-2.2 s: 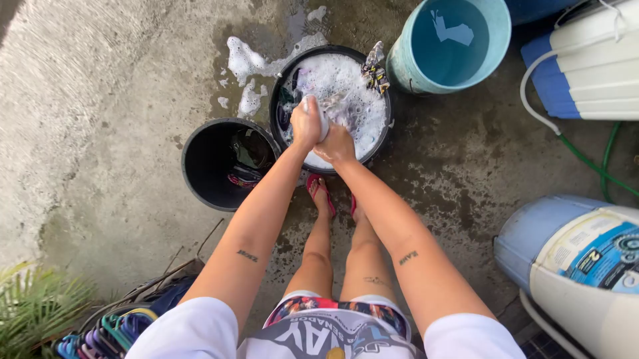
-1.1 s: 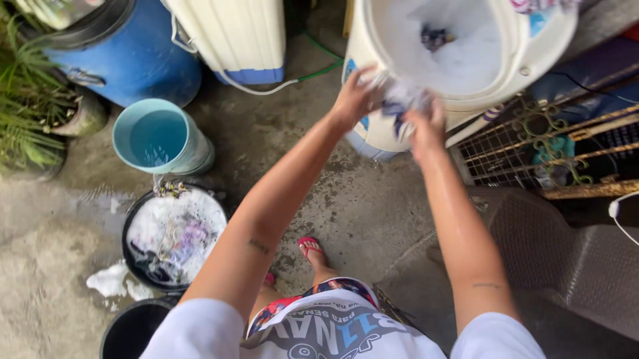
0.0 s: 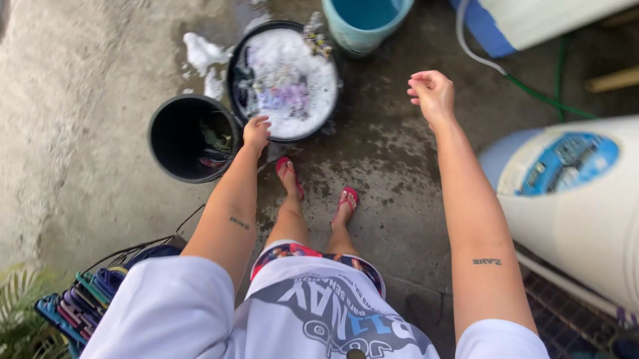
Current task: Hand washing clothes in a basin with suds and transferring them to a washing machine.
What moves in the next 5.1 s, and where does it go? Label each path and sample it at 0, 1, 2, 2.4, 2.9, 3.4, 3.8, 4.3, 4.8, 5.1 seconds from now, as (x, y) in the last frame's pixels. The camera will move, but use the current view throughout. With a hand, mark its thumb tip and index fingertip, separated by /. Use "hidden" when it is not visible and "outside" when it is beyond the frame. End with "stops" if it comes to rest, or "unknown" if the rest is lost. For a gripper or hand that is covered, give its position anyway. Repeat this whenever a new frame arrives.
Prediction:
white and dark gray sock: hidden (262, 128) (263, 123) (273, 141) (296, 131) (284, 158) (280, 149) (290, 158) (278, 158) (286, 153)
left hand: (266, 125)/(269, 115) (256, 132)/(243, 125) (256, 121)/(248, 122) (258, 130)/(254, 131) (282, 147)/(283, 136) (282, 138)/(287, 140) (274, 139)/(278, 138) (283, 160)/(287, 159) (274, 141)/(278, 145) (274, 145)/(273, 149)
right hand: (412, 78)/(412, 75) (314, 117)/(317, 116) (302, 96)/(297, 94) (313, 131)/(314, 132) (292, 123)/(293, 114) (263, 147)/(267, 141) (265, 141)/(270, 138) (285, 146)/(284, 145) (270, 132)/(274, 132) (284, 137)/(285, 136)

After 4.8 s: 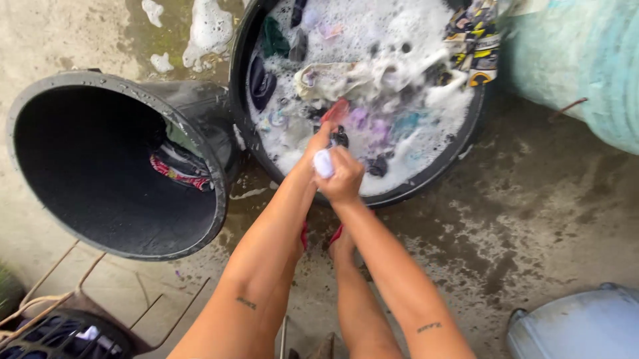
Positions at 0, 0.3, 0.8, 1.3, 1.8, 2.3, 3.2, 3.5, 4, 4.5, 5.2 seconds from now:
white and dark gray sock: (327, 157) (342, 142) (363, 162) (470, 301) outside outside outside hidden hidden hidden hidden
white and dark gray sock: hidden hidden hidden hidden hidden hidden hidden hidden hidden (400, 182) (381, 162)
left hand: (334, 123)/(339, 133) (330, 128)/(323, 130) (349, 164)/(356, 140) outside (531, 331)/outside unknown
right hand: (348, 132)/(356, 134) (358, 127)/(361, 125) (378, 158)/(383, 146) outside/(562, 259) unknown

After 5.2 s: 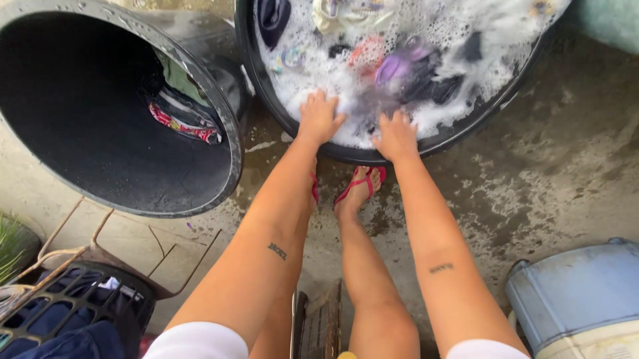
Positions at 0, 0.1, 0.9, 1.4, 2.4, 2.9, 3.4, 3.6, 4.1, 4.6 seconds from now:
white and dark gray sock: (371, 108) (368, 108) (368, 106) (398, 131) (344, 139) (333, 124) (329, 131) (335, 105) (374, 98) (353, 125)
left hand: (338, 122)/(332, 108) (337, 115)/(331, 105) (309, 126)/(313, 116) (300, 131)/(311, 123) (342, 127)/(349, 128) (322, 119)/(315, 108) (330, 119)/(336, 123) (312, 101)/(323, 99) (319, 140)/(318, 129) (335, 162)/(343, 140)
right hand: (379, 132)/(385, 108) (377, 139)/(385, 111) (381, 124)/(384, 119) (428, 145)/(421, 133) (343, 120)/(352, 127) (358, 125)/(355, 120) (324, 133)/(334, 131) (346, 120)/(354, 107) (385, 109)/(391, 86) (337, 134)/(354, 126)

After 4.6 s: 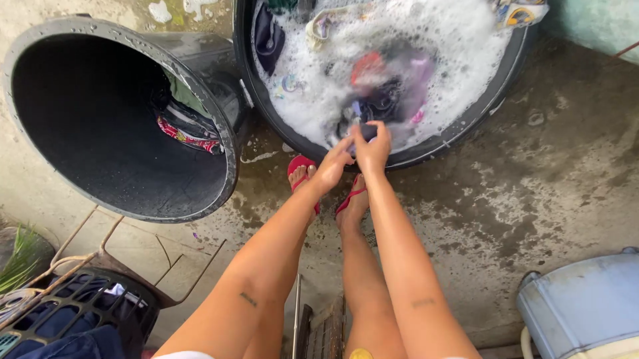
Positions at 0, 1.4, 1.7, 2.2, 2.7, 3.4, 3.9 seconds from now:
white and dark gray sock: (367, 122) (347, 153) (347, 144) (354, 129) (397, 187) (430, 289) outside
left hand: (350, 158)/(357, 137) (349, 130)/(355, 132) (352, 129)/(355, 132) (338, 140)/(334, 123) (389, 212)/(396, 193) (420, 313)/(431, 311) (503, 348)/(518, 327)
right hand: (352, 131)/(369, 122) (350, 160)/(348, 148) (349, 152)/(358, 140) (377, 126)/(377, 118) (439, 211)/(425, 176) (480, 352)/(481, 317) outside

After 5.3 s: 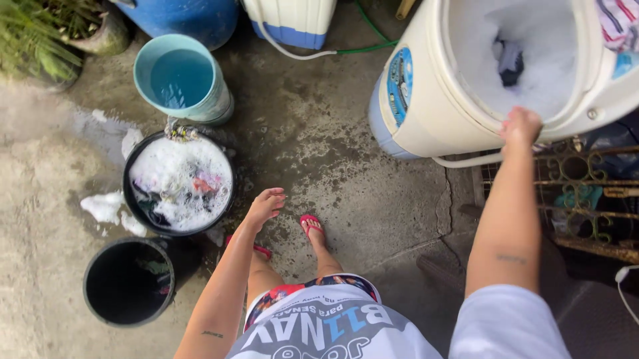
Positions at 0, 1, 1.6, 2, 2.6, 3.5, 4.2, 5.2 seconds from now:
white and black sock: hidden hidden (256, 189) (235, 199) (261, 217) (254, 215) (251, 215) (215, 191)
left hand: (279, 196)/(282, 190) (248, 232)/(248, 230) (235, 210)/(224, 204) (237, 204)/(231, 204) (260, 211)/(267, 210) (255, 216)/(257, 214) (251, 216)/(258, 214) (206, 193)/(202, 183)
right hand: (517, 108)/(514, 107) (266, 197)/(262, 193) (248, 189)/(250, 188) (236, 199)/(237, 196) (252, 223)/(249, 220) (248, 219)/(252, 215) (241, 210)/(240, 209) (218, 182)/(213, 187)

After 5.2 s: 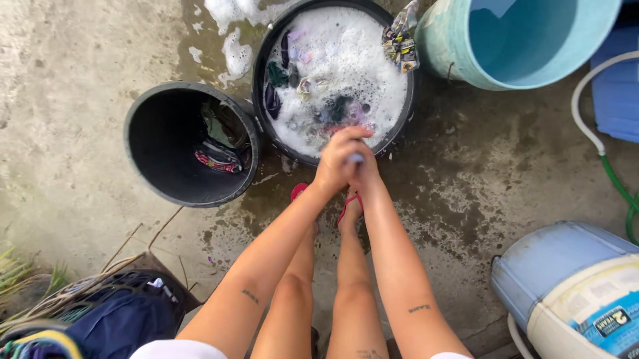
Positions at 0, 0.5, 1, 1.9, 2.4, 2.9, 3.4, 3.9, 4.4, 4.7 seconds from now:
white and black sock: (355, 159) (356, 154) (573, 310) outside hidden hidden hidden hidden hidden hidden
pale pink garment: hidden hidden hidden hidden hidden hidden hidden (313, 116) (332, 162) (362, 132)
left hand: (351, 157)/(366, 150) (327, 99)/(333, 100) (538, 289)/(625, 282) (468, 286)/(476, 278) (319, 200)/(324, 196) (307, 140)/(311, 131) (315, 141)/(315, 130) (311, 162)/(308, 165) (325, 140)/(326, 136) (314, 120)/(304, 102)
right hand: (361, 137)/(348, 132) (350, 161)/(357, 157) (566, 289)/(549, 266) outside (411, 198)/(411, 195) (351, 111)/(358, 79) (334, 164)/(334, 156) (317, 123)/(319, 112) (324, 185)/(329, 180) (356, 148)/(369, 121)

